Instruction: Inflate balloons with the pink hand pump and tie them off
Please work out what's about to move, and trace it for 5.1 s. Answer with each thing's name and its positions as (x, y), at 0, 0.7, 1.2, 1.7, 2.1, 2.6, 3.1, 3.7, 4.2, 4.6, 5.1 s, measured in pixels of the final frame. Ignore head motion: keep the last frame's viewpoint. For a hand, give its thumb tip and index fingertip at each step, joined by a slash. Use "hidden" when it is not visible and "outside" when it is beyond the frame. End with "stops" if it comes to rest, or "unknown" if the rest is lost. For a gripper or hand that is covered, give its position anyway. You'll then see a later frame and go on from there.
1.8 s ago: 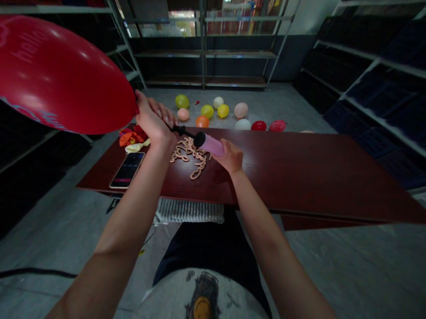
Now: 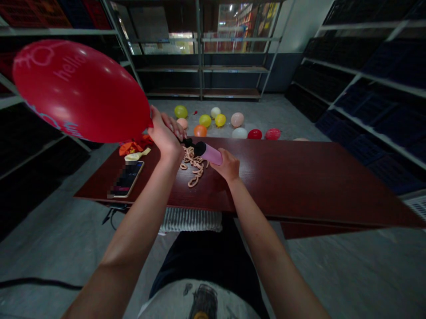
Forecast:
red printed balloon: (81, 92) (112, 98) (127, 111) (96, 111) (79, 103) (123, 102) (120, 109) (68, 108) (112, 90) (137, 115) (81, 122)
pink hand pump: (206, 152) (208, 148) (206, 150) (204, 152) (205, 152) (208, 148) (205, 149) (200, 153) (207, 149) (205, 150) (197, 155)
left hand: (141, 100)/(165, 127) (162, 104)/(174, 123) (167, 115)/(180, 131) (152, 114)/(167, 134) (140, 107)/(152, 128) (169, 110)/(177, 125) (172, 118)/(178, 132) (131, 109)/(147, 132) (162, 106)/(172, 125) (174, 120)/(179, 132) (142, 126)/(150, 140)

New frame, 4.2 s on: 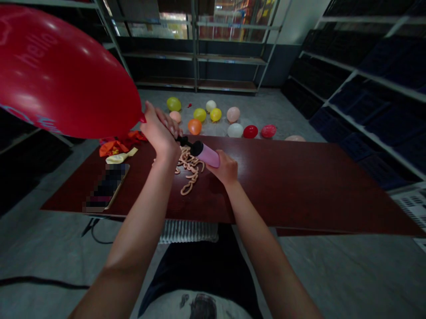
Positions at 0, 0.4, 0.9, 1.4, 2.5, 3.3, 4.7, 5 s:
red printed balloon: (67, 75) (113, 111) (24, 122) outside (76, 133) outside (16, 121) outside
pink hand pump: (202, 152) (201, 152) (191, 159) (195, 160) (192, 159) (193, 158) (194, 159) (197, 160)
left hand: (146, 100)/(159, 125) (162, 117)/(169, 133) (120, 125)/(132, 145) (76, 108)/(106, 139) (146, 130)/(155, 147) (100, 108)/(123, 138) (118, 119)/(145, 148) (63, 98)/(126, 144)

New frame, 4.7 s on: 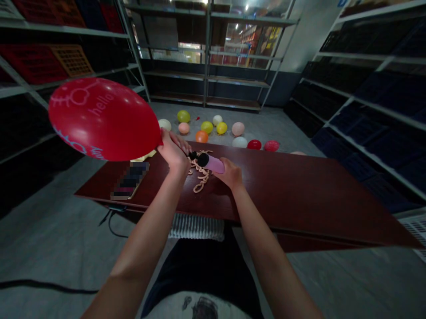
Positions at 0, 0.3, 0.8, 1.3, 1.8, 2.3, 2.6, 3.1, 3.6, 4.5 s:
red printed balloon: (104, 120) (67, 101) (135, 84) (149, 103) (81, 103) (100, 84) (136, 99) (136, 100) (89, 122) (159, 115)
pink hand pump: (208, 161) (211, 161) (216, 155) (216, 154) (208, 161) (212, 159) (215, 156) (213, 155) (211, 160) (213, 154)
left hand: (160, 123)/(176, 146) (142, 107)/(169, 140) (184, 108)/(192, 127) (189, 115)/(197, 134) (144, 114)/(166, 140) (150, 103)/(164, 125) (180, 112)/(188, 127) (185, 122)/(192, 137) (157, 114)/(175, 137) (191, 125)/(194, 136)

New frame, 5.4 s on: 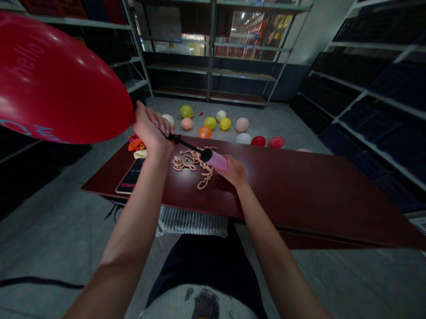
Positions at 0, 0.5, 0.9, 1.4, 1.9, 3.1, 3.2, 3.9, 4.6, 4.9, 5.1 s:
red printed balloon: (61, 83) (153, 64) (167, 88) (90, 93) (57, 23) (84, 80) (44, 61) (173, 74) (106, 98) (57, 75) (108, 61)
pink hand pump: (211, 157) (222, 150) (224, 150) (214, 157) (219, 154) (214, 156) (214, 156) (221, 150) (209, 156) (210, 155) (220, 151)
left hand: (138, 101)/(149, 123) (199, 103)/(206, 120) (205, 108)/(209, 127) (159, 105)/(169, 132) (150, 74)/(164, 109) (161, 102)/(172, 126) (147, 92)/(159, 120) (209, 100)/(209, 122) (159, 110)/(166, 128) (133, 91)/(143, 116) (159, 91)/(167, 114)
right hand: (216, 168)/(221, 158) (221, 163)/(228, 158) (222, 161)/(229, 156) (219, 167)/(223, 158) (221, 166)/(226, 159) (218, 167)/(224, 159) (218, 167)/(224, 158) (219, 164)/(226, 158) (218, 168)/(222, 159) (217, 167)/(221, 158) (224, 163)/(230, 156)

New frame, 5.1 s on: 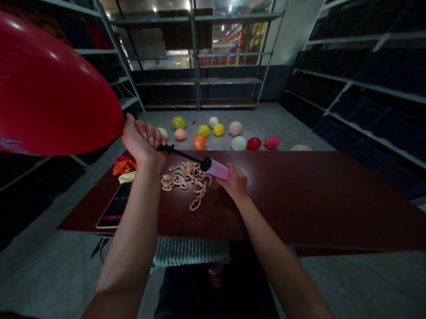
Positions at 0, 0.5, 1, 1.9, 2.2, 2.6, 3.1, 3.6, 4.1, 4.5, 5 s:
red printed balloon: (55, 90) (137, 106) (77, 148) (132, 99) (143, 95) (80, 102) (18, 123) (146, 86) (115, 103) (60, 128) (101, 118)
pink hand pump: (210, 166) (217, 162) (199, 172) (215, 157) (216, 156) (207, 165) (203, 169) (216, 158) (207, 162) (202, 168) (209, 161)
left hand: (128, 113)/(141, 137) (183, 123)/(196, 144) (141, 142)/(149, 159) (175, 116)/(184, 136) (190, 122)/(198, 141) (156, 128)/(167, 149) (100, 123)/(115, 149) (188, 122)/(195, 137) (173, 130)/(180, 146) (127, 129)/(138, 149) (132, 108)/(147, 131)
right hand: (218, 175)/(223, 167) (221, 171)/(227, 163) (210, 181)/(214, 171) (217, 169)/(223, 161) (217, 169)/(223, 161) (213, 174)/(218, 165) (212, 177)/(217, 167) (217, 171)/(223, 165) (213, 172)/(218, 163) (212, 176)/(216, 166) (214, 173)/(220, 165)

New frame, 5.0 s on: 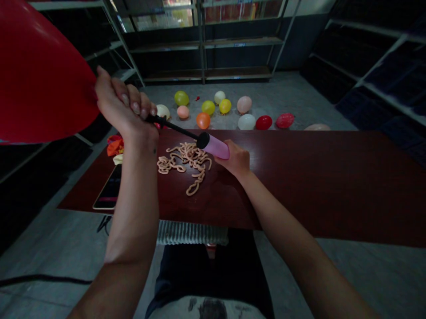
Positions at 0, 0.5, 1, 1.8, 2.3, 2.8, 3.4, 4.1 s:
red printed balloon: (43, 78) (116, 63) (19, 84) (87, 49) (110, 63) (20, 128) outside (93, 111)
pink hand pump: (207, 143) (215, 137) (202, 146) (215, 138) (216, 138) (200, 150) (206, 144) (205, 143)
left hand: (94, 66)/(121, 102) (176, 89)/(187, 110) (122, 99)/(135, 121) (127, 51)/(159, 94) (177, 89)/(187, 111) (98, 103)/(135, 130) (105, 92)/(121, 114) (169, 117)/(173, 130)

